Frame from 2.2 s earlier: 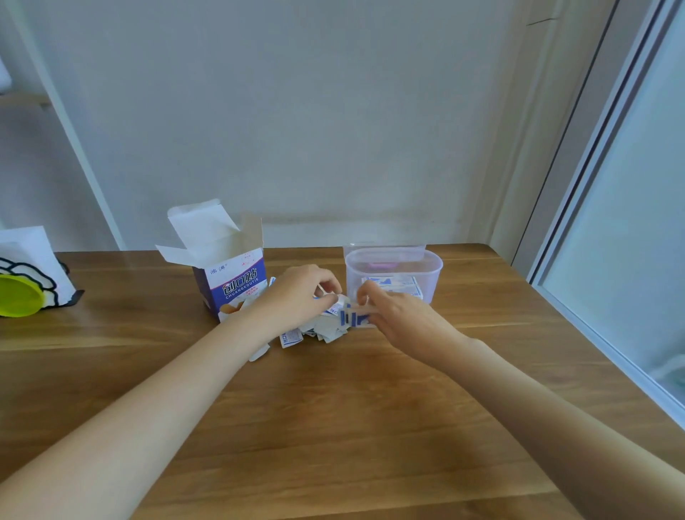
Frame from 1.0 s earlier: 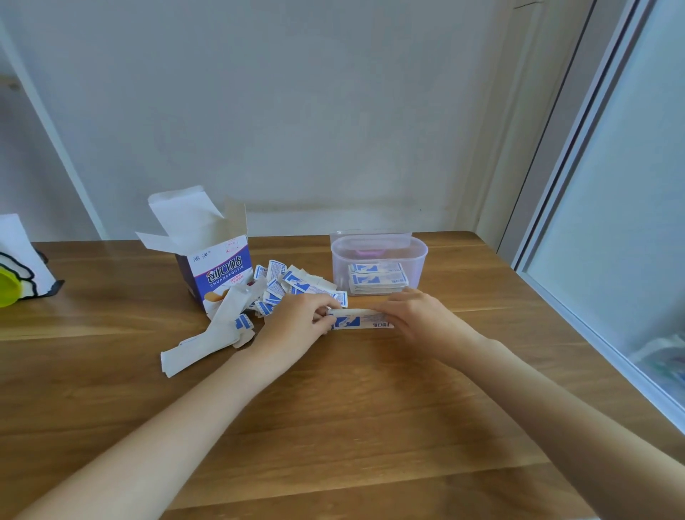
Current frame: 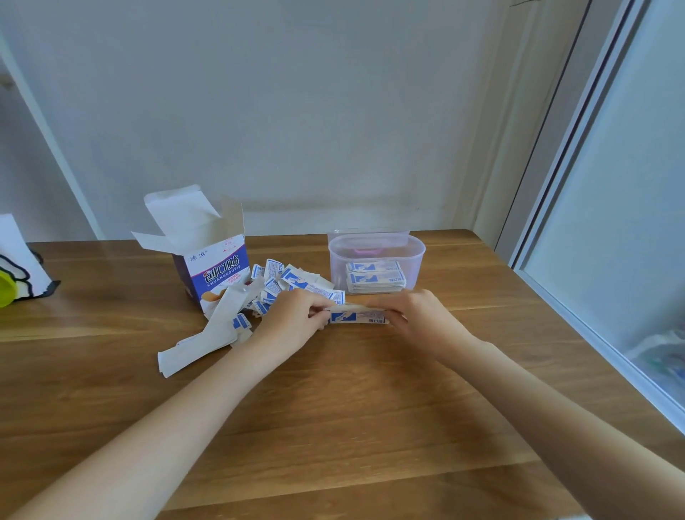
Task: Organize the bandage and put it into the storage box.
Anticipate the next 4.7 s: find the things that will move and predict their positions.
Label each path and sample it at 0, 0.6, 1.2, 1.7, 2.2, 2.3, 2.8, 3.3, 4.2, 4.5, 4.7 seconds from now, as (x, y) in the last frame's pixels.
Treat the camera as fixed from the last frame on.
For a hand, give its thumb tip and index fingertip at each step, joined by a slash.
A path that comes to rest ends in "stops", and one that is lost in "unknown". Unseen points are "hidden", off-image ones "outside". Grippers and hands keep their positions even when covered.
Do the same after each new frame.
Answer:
stack of blue-and-white wrapped bandages: (356, 314) (377, 238) (372, 252) (376, 262) (376, 263) (376, 262) (376, 263) (366, 263) stops
stack of blue-and-white wrapped bandages: hidden hidden hidden hidden hidden hidden hidden hidden (319, 296) (318, 316) (309, 320)
left hand: (329, 308)/(335, 296) (347, 230)/(353, 233) (350, 244)/(350, 252) (355, 255)/(352, 263) (365, 245)/(359, 260) (365, 247)/(357, 262) (363, 251)/(355, 262) (322, 229)/(322, 245) (281, 276)/(263, 270) (286, 282)/(279, 269) (266, 252)/(265, 255)
right hand: (384, 307)/(360, 295) (412, 232)/(402, 236) (406, 245)/(398, 242) (392, 245)/(390, 245) (388, 251)/(390, 245) (387, 249)/(391, 245) (387, 250)/(389, 248) (335, 213)/(348, 228) (344, 292)/(332, 292) (329, 310)/(330, 306) (318, 309)/(311, 307)

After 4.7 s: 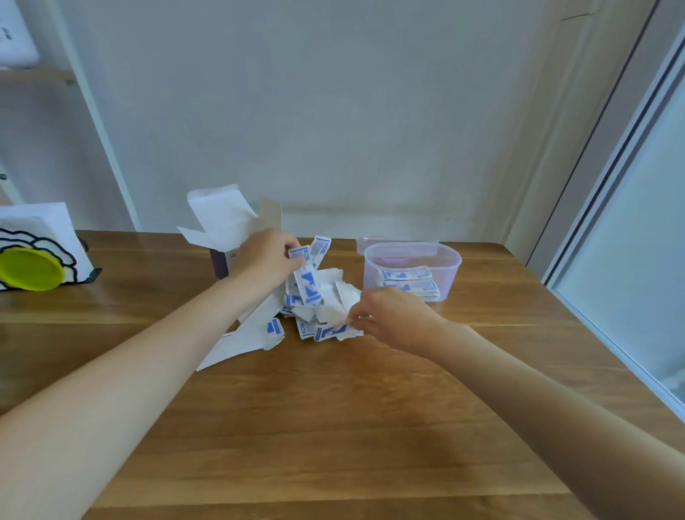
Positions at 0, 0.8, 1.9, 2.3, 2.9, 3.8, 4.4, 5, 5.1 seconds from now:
stack of blue-and-white wrapped bandages: (340, 325) (359, 259) (378, 253) (370, 319) (396, 322) (412, 247) (411, 273) (419, 278) (419, 277)
left hand: (301, 255)/(300, 257) (339, 254)/(332, 247) (369, 279)/(375, 286) (356, 318)/(352, 308) (390, 324)/(390, 317) (383, 237)/(384, 230) (401, 238)/(382, 260) (414, 245)/(398, 253) (410, 246)/(395, 253)
right hand: (351, 315)/(342, 313) (353, 268)/(352, 266) (373, 255)/(372, 250) (388, 320)/(370, 310) (405, 326)/(397, 315) (443, 240)/(436, 234) (444, 259)/(447, 261) (424, 262)/(430, 269) (427, 259)/(436, 266)

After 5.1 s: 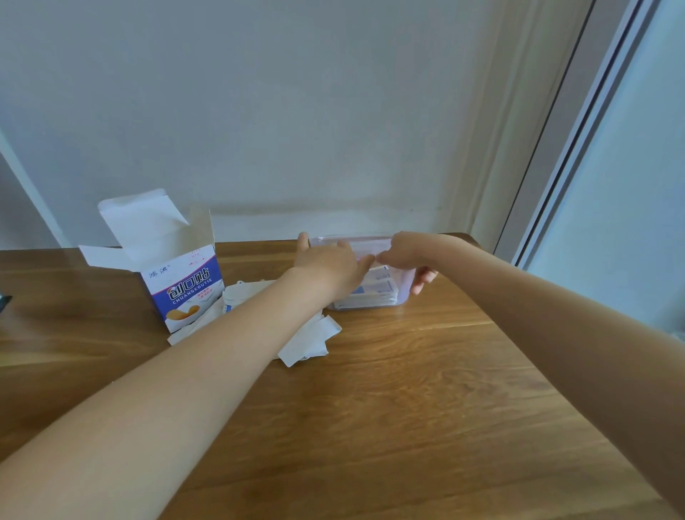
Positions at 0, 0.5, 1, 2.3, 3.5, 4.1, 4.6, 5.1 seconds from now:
stack of blue-and-white wrapped bandages: (375, 280) (370, 278) (360, 280) hidden hidden hidden hidden hidden
stack of blue-and-white wrapped bandages: hidden hidden hidden (303, 300) (338, 304) (315, 335) (344, 347) (319, 342)
left hand: (362, 246)/(350, 254) (368, 237)/(346, 244) (247, 325)/(262, 309) (293, 306)/(292, 297) (283, 319)/(274, 310) (289, 322)/(283, 328) (266, 325)/(260, 326) (271, 304)/(263, 317)
right hand: (384, 259)/(394, 265) (392, 255)/(392, 265) (259, 343)/(264, 313) (298, 289)/(315, 302) (335, 297)/(331, 291) (309, 334)/(305, 323) (354, 350)/(340, 327) (333, 338)/(330, 329)

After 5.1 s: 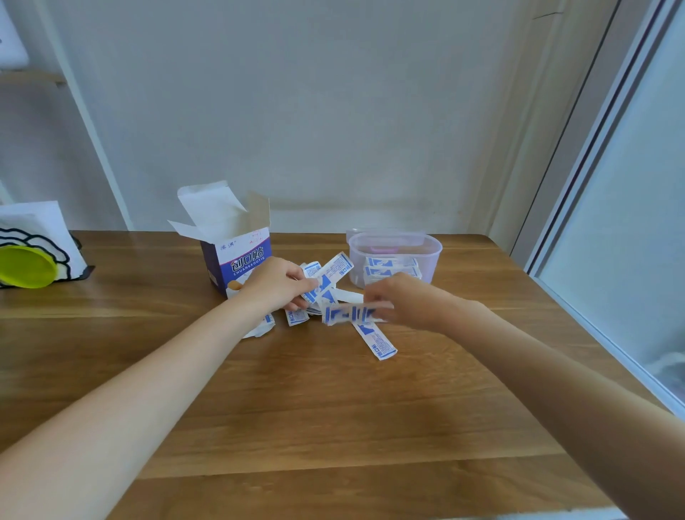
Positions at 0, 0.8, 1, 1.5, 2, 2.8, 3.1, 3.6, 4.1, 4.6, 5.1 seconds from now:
stack of blue-and-white wrapped bandages: (355, 313) (345, 292) (346, 298) (369, 273) (352, 306) (371, 313) (372, 305) (391, 256) (391, 264) stops
left hand: (317, 278)/(311, 288) (331, 293)/(330, 293) (334, 292)/(333, 293) (319, 280)/(318, 282) (346, 316)/(341, 302) (352, 303)/(355, 299) (348, 298)/(357, 291) (367, 243)/(367, 238) (388, 241)/(371, 256) (398, 248)/(370, 256) (350, 284)/(340, 291)
right hand: (368, 310)/(365, 304) (351, 288)/(350, 286) (350, 300)/(354, 304) (373, 266)/(371, 271) (365, 301)/(364, 298) (393, 299)/(384, 304) (398, 299)/(389, 304) (423, 245)/(419, 243) (419, 240)/(426, 246) (397, 241)/(417, 250) (357, 327)/(369, 313)

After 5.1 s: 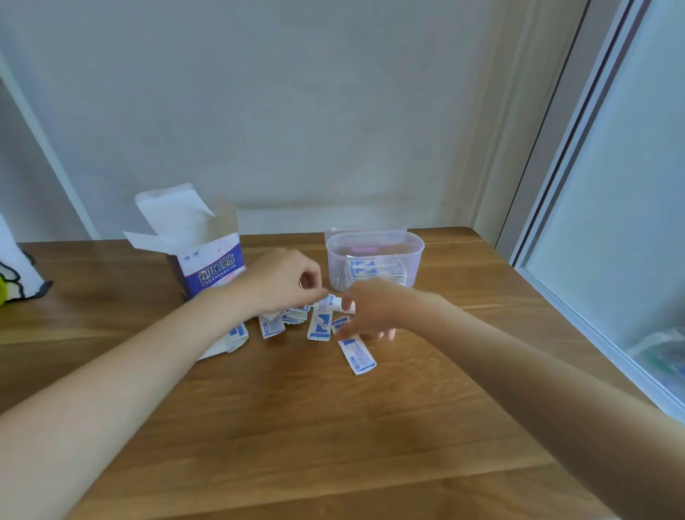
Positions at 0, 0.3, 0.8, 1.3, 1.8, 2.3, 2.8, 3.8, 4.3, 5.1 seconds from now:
single blue-and-white wrapped bandage: (354, 348) (357, 333) (347, 293) (333, 318) (332, 297) hidden hidden hidden hidden hidden
single blue-and-white wrapped bandage: (321, 318) (324, 315) (336, 330) (336, 330) (357, 350) (346, 345) (341, 307) hidden hidden hidden
single white-backed wrapped bandage: (339, 305) (339, 305) (339, 305) (339, 305) (339, 305) (339, 305) (339, 305) (339, 305) (339, 305) (357, 343)
stack of blue-and-white wrapped bandages: hidden hidden hidden hidden hidden hidden (338, 292) (357, 268) (357, 242) (366, 308)
left hand: (326, 291)/(316, 299) (341, 331)/(322, 320) (323, 334)/(320, 316) (320, 325)/(319, 307) (283, 313)/(288, 291) (286, 309)/(290, 281) (255, 266)/(253, 282) (318, 269)/(324, 279) (351, 312)/(351, 300) (342, 341)/(342, 315)
right hand: (335, 336)/(349, 319) (345, 339)/(350, 332) (355, 298)/(339, 310) (340, 314)/(333, 324) (337, 299)/(339, 306) (355, 349)/(346, 342) (342, 293)/(344, 306) (376, 257)/(366, 258) (370, 249)/(366, 257) (381, 302)/(381, 312)

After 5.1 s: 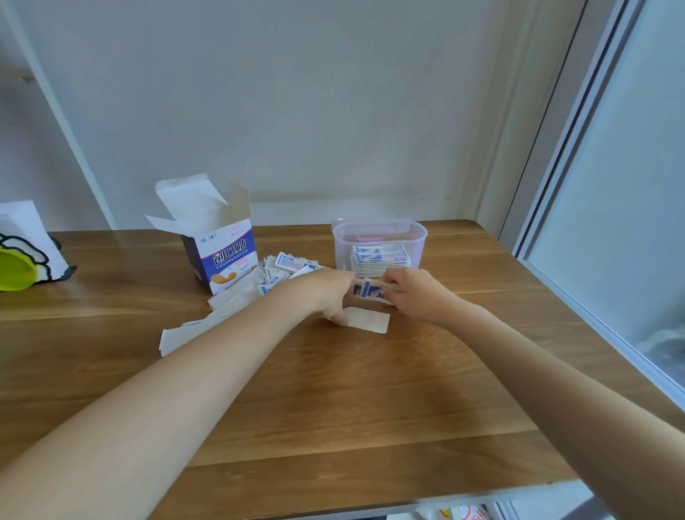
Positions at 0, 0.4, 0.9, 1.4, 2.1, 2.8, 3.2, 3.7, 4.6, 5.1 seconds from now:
single white-backed wrapped bandage: (363, 318) (337, 288) hidden hidden hidden hidden hidden hidden hidden hidden
stack of blue-and-white wrapped bandages: (371, 289) (384, 275) (338, 302) (343, 306) (351, 306) (377, 226) (376, 239) (378, 251) (374, 247) (370, 245)
left hand: (348, 320)/(348, 298) (321, 303)/(308, 303) (325, 297)/(324, 277) (334, 313)/(329, 301) (323, 301)/(337, 281) (349, 220)/(354, 228) (351, 228)/(353, 234) (365, 235)/(355, 238) (313, 229)/(314, 237) (291, 292)/(289, 268)
right hand: (386, 284)/(385, 293) (385, 270)/(381, 268) (348, 293)/(348, 289) (354, 307)/(351, 290) (373, 297)/(367, 300) (409, 215)/(402, 222) (398, 234)/(402, 233) (385, 232)/(393, 240) (326, 224)/(328, 236) (298, 276)/(303, 279)

